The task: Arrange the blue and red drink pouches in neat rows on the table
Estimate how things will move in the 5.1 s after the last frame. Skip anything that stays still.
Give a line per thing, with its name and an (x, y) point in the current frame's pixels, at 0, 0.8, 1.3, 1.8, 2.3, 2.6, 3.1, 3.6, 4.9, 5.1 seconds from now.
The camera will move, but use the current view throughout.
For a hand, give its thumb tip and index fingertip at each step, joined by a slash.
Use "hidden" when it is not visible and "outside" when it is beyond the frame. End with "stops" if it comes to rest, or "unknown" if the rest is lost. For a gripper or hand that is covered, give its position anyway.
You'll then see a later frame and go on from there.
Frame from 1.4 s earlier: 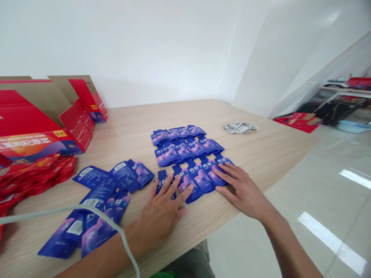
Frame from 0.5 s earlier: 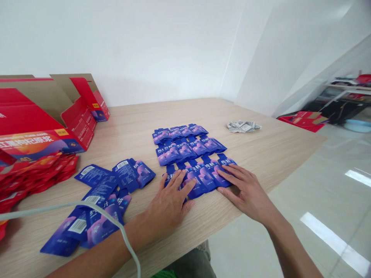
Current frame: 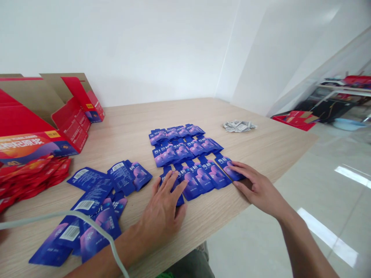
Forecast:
blue drink pouch: (230, 168) (225, 164) (226, 167) (225, 166) (225, 165) (225, 165) (227, 166) (229, 168) (228, 169) (222, 172)
left hand: (179, 203)/(187, 183) (181, 200)/(187, 183) (180, 201)/(184, 184) (180, 201)/(186, 184) (180, 201)/(186, 184) (179, 201)/(186, 184) (180, 201)/(187, 184) (180, 201)/(186, 184) (163, 194)/(167, 176) (131, 186)/(134, 163)
right hand: (235, 179)/(228, 167) (219, 184)/(220, 170) (226, 174)/(225, 164) (216, 188)/(209, 175) (215, 189)/(210, 175) (216, 188)/(211, 169) (213, 190)/(210, 177) (228, 179)/(229, 165) (246, 175)/(241, 169) (240, 170)/(241, 161)

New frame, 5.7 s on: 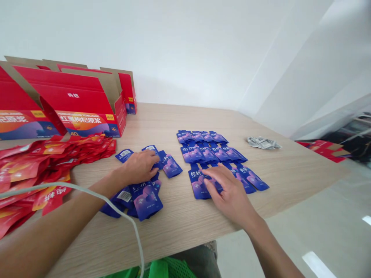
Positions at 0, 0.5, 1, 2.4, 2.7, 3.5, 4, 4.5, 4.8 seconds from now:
blue drink pouch: (152, 155) (156, 155) (170, 153) (249, 173) (247, 173) hidden hidden hidden hidden
blue drink pouch: (170, 164) (170, 164) (170, 164) (170, 164) (169, 165) (237, 161) (245, 175) (254, 178) (254, 178)
blue drink pouch: (146, 201) (146, 201) (146, 201) (146, 201) (146, 201) (146, 201) (146, 201) (145, 192) (146, 187)
left hand: (154, 167)/(156, 165) (152, 159)/(157, 158) (173, 149)/(163, 157) (166, 172)/(166, 169) (154, 167)/(155, 164) (150, 169)/(151, 164) (149, 166)/(150, 161) (129, 156)/(126, 147) (126, 155)/(124, 146)
right hand: (205, 180)/(200, 174) (162, 172)/(171, 164) (165, 168)/(169, 156) (234, 166)/(239, 162) (172, 166)/(181, 162) (229, 162)/(233, 159) (236, 178)/(240, 177) (140, 198)/(159, 180) (141, 197)/(149, 184)

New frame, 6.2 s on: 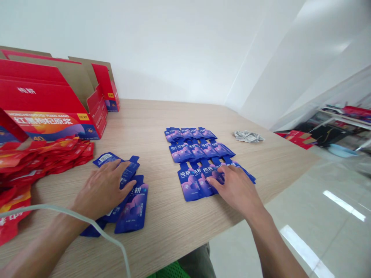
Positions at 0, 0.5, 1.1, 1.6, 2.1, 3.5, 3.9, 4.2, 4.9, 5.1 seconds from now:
blue drink pouch: (126, 172) (123, 166) (167, 176) (200, 164) (197, 176) hidden hidden hidden (198, 182) (198, 182)
blue drink pouch: (107, 161) (107, 161) (107, 161) (107, 161) hidden (122, 151) (166, 149) (182, 153) (220, 145) (219, 146)
left hand: (132, 177)/(130, 165) (119, 175)/(120, 174) (169, 197)/(178, 170) (143, 173)/(146, 152) (131, 165)/(132, 152) (116, 156)/(118, 155) (162, 161)/(166, 158) (184, 183)/(190, 159) (134, 169)/(135, 155) (131, 169)/(129, 155)
right hand: (210, 176)/(217, 174) (215, 175)/(219, 173) (156, 189)/(165, 179) (198, 170)/(208, 167) (193, 177)/(202, 172) (188, 177)/(188, 178) (154, 172)/(170, 155) (172, 173)/(181, 159) (217, 146)/(221, 148) (215, 148)/(221, 149)

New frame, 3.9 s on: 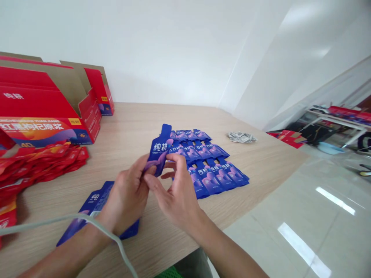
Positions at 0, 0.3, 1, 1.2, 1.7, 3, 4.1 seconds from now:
blue drink pouch: (158, 152) (173, 156) (215, 147) (214, 148) (213, 151) (217, 150) (217, 150)
blue drink pouch: (103, 200) (103, 200) (103, 200) (103, 200) (103, 200) (129, 178) (150, 182)
left hand: (155, 165)/(160, 162) (178, 186)/(183, 161) (127, 174)/(128, 159) (124, 174)/(122, 159) (114, 174)/(110, 166) (142, 174)/(131, 175) (148, 181)/(143, 180)
right hand: (147, 176)/(164, 158) (165, 177)/(175, 162) (212, 147)/(216, 149) (210, 149)/(216, 150) (209, 148)/(217, 148) (132, 199)/(131, 183) (156, 191)/(158, 181)

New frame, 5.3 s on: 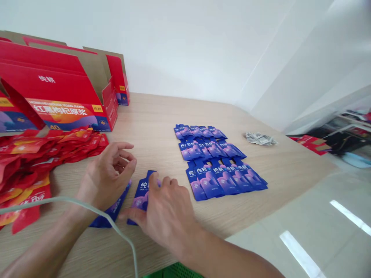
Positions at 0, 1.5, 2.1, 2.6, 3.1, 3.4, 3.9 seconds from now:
blue drink pouch: (143, 199) (247, 173) (249, 175) stops
blue drink pouch: (109, 211) (110, 199) (102, 207) (173, 190) (228, 173) (224, 178) hidden
left hand: (136, 161)/(131, 150) (121, 186)/(115, 171) (122, 186)/(115, 180) (166, 164)/(157, 161) (189, 180)/(174, 167) (185, 186)/(174, 170) (130, 195)/(136, 181)
right hand: (123, 209)/(155, 181) (246, 173)/(249, 174) (245, 173)/(249, 169) (163, 214)/(176, 186) (219, 176)/(226, 173) (214, 176)/(222, 175) (191, 188)/(197, 177)

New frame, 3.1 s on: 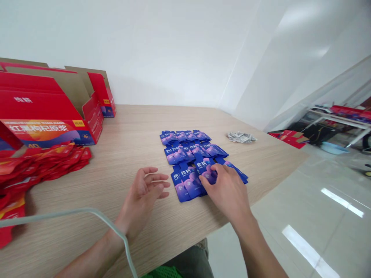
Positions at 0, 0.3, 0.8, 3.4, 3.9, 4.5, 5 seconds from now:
blue drink pouch: (208, 172) (206, 177) hidden (203, 181) stops
red drink pouch: hidden hidden hidden hidden (94, 156) (129, 153) (145, 145)
left hand: (167, 182)/(156, 171) (164, 188)/(155, 175) (111, 204)/(118, 189) unknown
right hand: (202, 176)/(208, 173) (198, 177)/(206, 175) (170, 190)/(177, 178) (112, 228)/(103, 231) (110, 231)/(103, 232) (105, 237)/(108, 230) (95, 237)/(103, 233)

